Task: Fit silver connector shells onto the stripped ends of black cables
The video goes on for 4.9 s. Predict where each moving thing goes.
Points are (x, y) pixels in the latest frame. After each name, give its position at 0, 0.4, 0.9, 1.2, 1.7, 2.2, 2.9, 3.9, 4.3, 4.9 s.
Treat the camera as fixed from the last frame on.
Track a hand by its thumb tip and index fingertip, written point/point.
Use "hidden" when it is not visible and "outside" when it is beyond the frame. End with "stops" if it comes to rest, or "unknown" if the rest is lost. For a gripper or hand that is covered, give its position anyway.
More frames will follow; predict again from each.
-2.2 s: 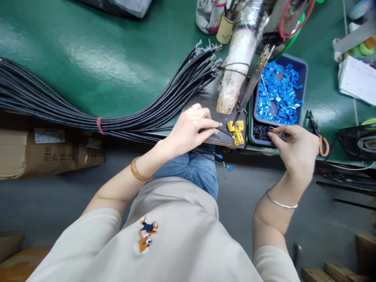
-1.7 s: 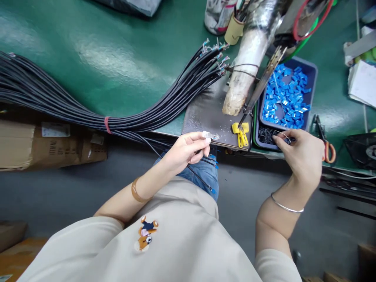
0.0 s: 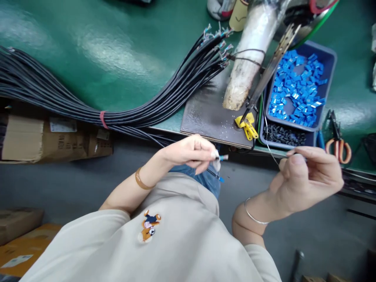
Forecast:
black cable with stripped end: (153, 139) (164, 133) stops
left hand: (225, 160)/(216, 170) (238, 145)/(226, 150) (239, 145)/(226, 153) (239, 146)/(226, 153) (234, 135)/(229, 138) (237, 141)/(232, 147) (239, 150)/(230, 153) (238, 148)/(235, 153) (238, 149)/(224, 157) (237, 151)/(223, 160)
right hand: (291, 152)/(292, 153) (237, 142)/(236, 141) (237, 142)/(237, 142) (239, 141)/(240, 143) (250, 141)/(252, 136) (245, 137)/(244, 136) (239, 142)/(242, 144) (241, 147)/(244, 148) (241, 147)/(240, 146) (240, 150)/(239, 150)

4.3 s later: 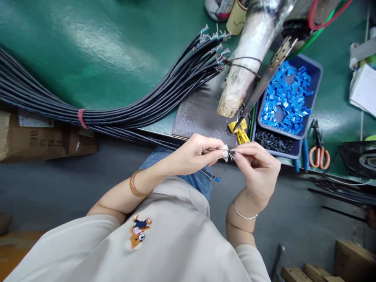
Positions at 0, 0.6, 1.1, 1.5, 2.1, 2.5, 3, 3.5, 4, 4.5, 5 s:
black cable with stripped end: (154, 137) (153, 137) (154, 138) (155, 138) (155, 137) (155, 137) (154, 137) (150, 147) (134, 142) (151, 141) (158, 139)
small blue connector: hidden hidden hidden hidden hidden hidden hidden hidden hidden (285, 136) (238, 143)
thin silver solder wire: hidden hidden hidden hidden hidden hidden (252, 154) (287, 134) hidden hidden hidden
left hand: (231, 157)/(216, 164) (230, 160)/(215, 167) (228, 161)/(215, 167) (227, 169)/(220, 168) (229, 155)/(226, 156) (232, 153)/(227, 153) (227, 151)/(221, 151) (209, 219)/(208, 219) (215, 143)/(211, 143) (228, 142)/(223, 146) (226, 146)/(224, 150)
right hand: (233, 154)/(233, 153) (232, 157)/(231, 157) (233, 159)/(231, 159) (229, 163)/(231, 165) (233, 154)/(236, 153) (232, 153)/(234, 155) (266, 162)/(265, 161) (275, 164)/(278, 167) (274, 108)/(278, 110) (287, 128)/(303, 133) (237, 151)/(240, 152)

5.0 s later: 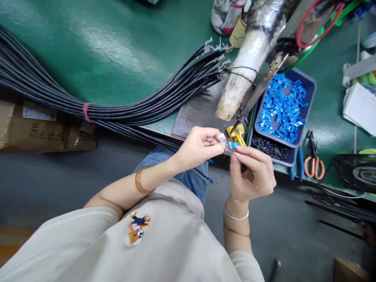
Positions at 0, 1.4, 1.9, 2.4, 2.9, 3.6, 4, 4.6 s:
small blue connector: (234, 146) (236, 132) (234, 132) (234, 133) (233, 135) (234, 133) (232, 134) (228, 146)
left hand: (223, 148)/(220, 151) (228, 138)/(227, 140) (226, 138)/(224, 140) (226, 139)/(223, 142) (228, 138)/(224, 142) (227, 137)/(224, 140) (226, 137)/(220, 140) (225, 147)/(222, 150)
right hand: (233, 154)/(235, 154) (235, 147)/(237, 151) (234, 147)/(236, 152) (234, 149)/(236, 154) (235, 146)/(237, 151) (236, 144)/(237, 148) (233, 147)/(236, 151) (230, 154)/(230, 154)

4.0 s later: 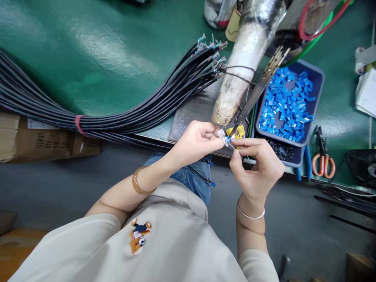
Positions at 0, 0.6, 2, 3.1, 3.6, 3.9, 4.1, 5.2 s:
small blue connector: (231, 139) (227, 152) (231, 141) (226, 152) (231, 143) stops
left hand: (224, 142)/(218, 146) (224, 152)/(221, 155) (225, 140)/(221, 146) (223, 154)/(220, 157) (225, 144)/(222, 150) (226, 141)/(226, 144) (226, 141)/(226, 146) (224, 142)/(222, 146)
right hand: (233, 152)/(235, 157) (229, 160)/(229, 161) (229, 151)/(232, 154) (230, 155)/(229, 159) (230, 153)/(232, 153) stops

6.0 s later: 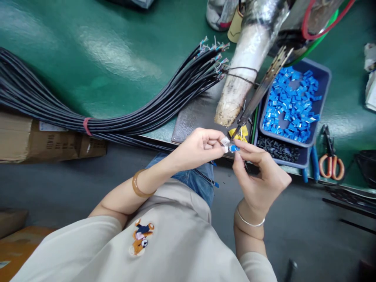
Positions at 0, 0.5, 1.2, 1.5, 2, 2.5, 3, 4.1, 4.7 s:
black cable with stripped end: (157, 142) (152, 162) (145, 155) (148, 152) (149, 149) (150, 149) (149, 149) (149, 148) (152, 144)
small blue connector: (234, 148) (213, 199) (230, 160) (234, 157) (234, 154) (235, 154) hidden (232, 150) (233, 144)
left hand: (229, 153)/(225, 154) (189, 217)/(181, 238) (221, 168)/(219, 165) (224, 162)/(222, 162) (222, 161)/(220, 163) (223, 163)/(220, 162) (219, 165)/(219, 169) (225, 154)/(222, 157) (226, 145)/(222, 150)

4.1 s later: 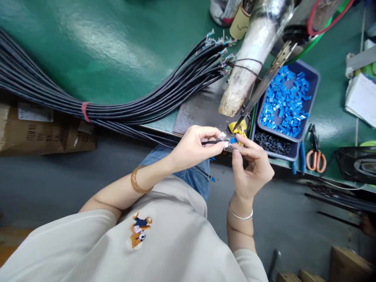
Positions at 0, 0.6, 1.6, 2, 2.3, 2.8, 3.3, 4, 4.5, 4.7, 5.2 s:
black cable with stripped end: (153, 136) (156, 133) (160, 131) stops
small blue connector: (233, 140) (234, 136) (236, 132) (237, 132) (237, 132) (235, 134) stops
thin silver solder wire: (234, 147) (233, 141) (235, 136) (236, 137) (235, 137) (234, 138) (234, 137) (237, 138) (234, 135) (234, 134) hidden
left hand: (228, 144)/(224, 148) (229, 136)/(224, 141) (228, 131)/(226, 137) (229, 133)/(227, 137) (229, 132)/(228, 137) (228, 134)/(224, 139) (232, 135)/(227, 137) (231, 136)/(228, 139) (229, 136)/(224, 142) (229, 134)/(226, 138) (227, 137)/(223, 140)
right hand: (233, 153)/(237, 152) (233, 146)/(235, 145) (236, 141)/(237, 141) (235, 143)/(237, 143) (235, 141)/(238, 140) (233, 144)/(236, 142) (233, 142)/(237, 142) (234, 143)/(238, 143) (234, 140)/(237, 139) (233, 140)/(237, 138) (232, 142)/(235, 142)

